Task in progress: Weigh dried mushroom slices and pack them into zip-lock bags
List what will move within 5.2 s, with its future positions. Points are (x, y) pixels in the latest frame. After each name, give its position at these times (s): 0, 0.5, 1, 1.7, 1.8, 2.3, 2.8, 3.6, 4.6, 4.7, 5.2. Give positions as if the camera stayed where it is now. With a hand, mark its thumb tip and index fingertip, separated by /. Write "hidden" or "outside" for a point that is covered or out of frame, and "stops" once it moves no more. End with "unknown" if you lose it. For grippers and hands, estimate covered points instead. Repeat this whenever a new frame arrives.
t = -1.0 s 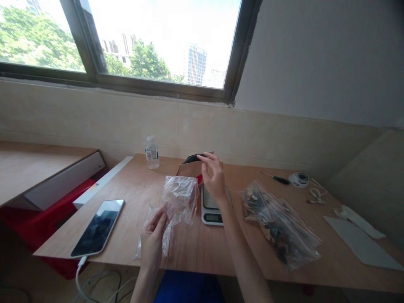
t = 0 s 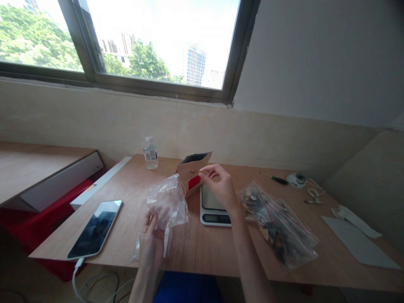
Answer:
clear zip-lock bag with red seal: (169, 203) (169, 203) (191, 205) (190, 221) (192, 227) (167, 228) (154, 230) stops
clear zip-lock bag with small white label: hidden hidden hidden hidden hidden (258, 205) (256, 204) (191, 217) (206, 222) (216, 217) (204, 223)
left hand: (157, 212)/(155, 207) (160, 213)/(158, 208) (174, 218)/(171, 209) (169, 218)/(176, 215) (176, 219)/(179, 218) (157, 219)/(158, 215) (150, 220)/(142, 208) (196, 220)/(201, 218) (194, 224)/(195, 239) (196, 225)/(196, 240) (191, 228)/(197, 215)
right hand: (200, 173)/(200, 173) (203, 170)/(203, 162) (204, 185)/(203, 188) (198, 206)/(197, 204) (198, 211)/(196, 208) (245, 199)/(243, 197) (261, 201)/(263, 201) (201, 211)/(196, 212) (221, 208)/(223, 213) (233, 203)/(236, 208) (220, 205)/(220, 208)

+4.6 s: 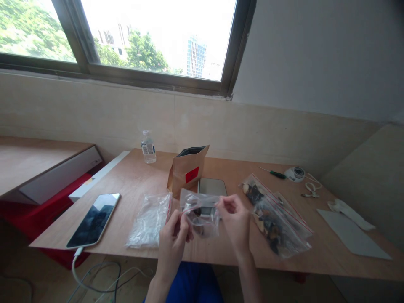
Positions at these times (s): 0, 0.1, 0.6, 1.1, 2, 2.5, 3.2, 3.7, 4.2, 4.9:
clear zip-lock bag with small white label: (201, 214) (210, 209) (198, 215) (191, 210) (191, 209) (187, 206) (180, 204) (179, 203) (181, 204) (184, 204)
tan dried mushroom slice: hidden hidden hidden hidden hidden (199, 205) (196, 150) (193, 146) hidden hidden
left hand: (189, 216)/(190, 231) (190, 216)/(191, 231) (186, 219)/(193, 208) (185, 214)/(188, 202) (184, 213)/(188, 203) (179, 210)/(185, 204) (168, 208)/(176, 203) (165, 208)/(173, 203) unknown
right hand: (216, 200)/(218, 206) (228, 195)/(231, 201) (214, 197)/(215, 201) (197, 211)/(196, 200) (196, 212)/(194, 208) (199, 206)/(195, 203) (203, 150)/(201, 147) (197, 148)/(194, 145) (199, 162)/(191, 159) (186, 219)/(180, 214)

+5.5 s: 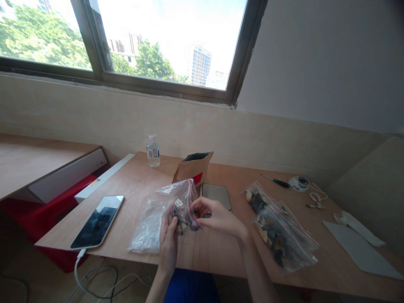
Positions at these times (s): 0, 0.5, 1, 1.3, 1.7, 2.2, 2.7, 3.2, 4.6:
clear zip-lock bag with small white label: (180, 207) (178, 206) (177, 205) (179, 203) (186, 209) (191, 203) (180, 197) (179, 195) (185, 199)
dark dried mushroom slice: (193, 214) (208, 154) hidden hidden hidden hidden hidden hidden hidden
dark dried mushroom slice: hidden hidden hidden hidden (181, 211) (193, 204) (208, 166) (194, 157) hidden
left hand: (173, 218)/(172, 204) (170, 215)/(170, 204) (169, 214)/(169, 204) (172, 214)/(170, 203) (174, 215)/(179, 206) (177, 217)/(176, 202) (169, 213)/(166, 200) (168, 213)/(165, 200) (174, 216)/(171, 205)
right hand: (193, 225)/(189, 212) (207, 156)/(214, 152) (199, 163)/(192, 159) (203, 175)/(195, 173) (181, 215)/(178, 208) (195, 201)/(195, 198) (211, 167)/(211, 165) (200, 160)/(194, 155) (183, 212)/(179, 207)

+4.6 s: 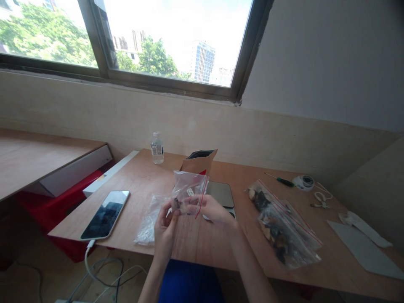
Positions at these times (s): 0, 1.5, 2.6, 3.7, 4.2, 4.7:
clear zip-lock bag with small white label: (189, 195) (172, 189) (188, 198) (154, 200) (159, 202) (185, 198)
brown dried mushroom slice: (175, 205) (166, 200) (176, 202) (201, 152) hidden hidden
left hand: (179, 211)/(176, 201) (167, 207)/(164, 199) (175, 212)/(175, 204) (143, 207)/(145, 206) (147, 207)/(149, 206) (172, 210)/(168, 198)
right hand: (187, 207)/(183, 202) (185, 192)/(181, 192) (179, 205)/(179, 202) (198, 153)/(198, 151) (200, 156)/(198, 150) (198, 181)/(197, 184)

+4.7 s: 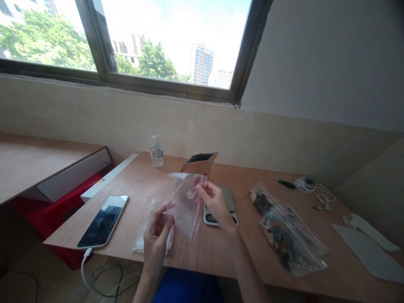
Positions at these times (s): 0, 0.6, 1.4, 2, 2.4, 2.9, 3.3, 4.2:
clear zip-lock bag with small white label: (186, 204) (185, 220) (165, 226) (160, 222) (162, 223) (165, 225) (157, 223) (157, 223)
clear zip-lock bag of mushroom slices: (297, 249) (297, 249) (291, 253) (288, 258) (260, 244) (252, 238) (257, 242) (215, 239)
left hand: (172, 217)/(167, 204) (174, 218)/(174, 214) (157, 216)/(152, 210) (149, 208)/(145, 197) (163, 217)/(164, 210) (163, 218)/(157, 210) (155, 210)/(149, 202) (208, 223)/(207, 238)
right hand: (198, 185)/(197, 188) (207, 199)/(203, 195) (292, 234)/(291, 237) (298, 245)/(294, 246) (267, 233)/(265, 232) (254, 228)/(253, 228) (255, 230)/(255, 229) (208, 229)/(209, 238)

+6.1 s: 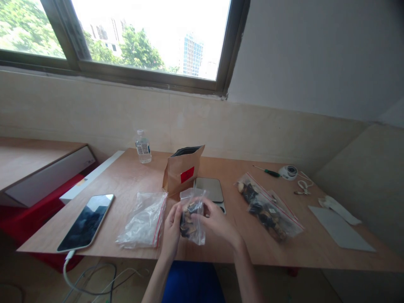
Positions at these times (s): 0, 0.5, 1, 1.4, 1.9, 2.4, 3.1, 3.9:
clear zip-lock bag of mushroom slices: (193, 217) (189, 214) (182, 209) (181, 209) (181, 203) (178, 195) (183, 199) (185, 199)
pale dried mushroom slice: hidden (189, 204) (187, 148) hidden hidden hidden hidden hidden
left hand: (182, 207)/(187, 202) (175, 205)/(182, 201) (169, 206)/(173, 201) (170, 205)/(173, 200) (170, 210)/(173, 196) (176, 209)/(168, 199) (175, 208)/(172, 200) (177, 208)/(176, 202)
right hand: (193, 215)/(190, 204) (198, 205)/(197, 204) (194, 148)/(195, 148) (189, 145)/(189, 142) (185, 148)/(181, 146) (184, 189)/(184, 187) (181, 213)/(178, 201) (181, 201)/(180, 200)

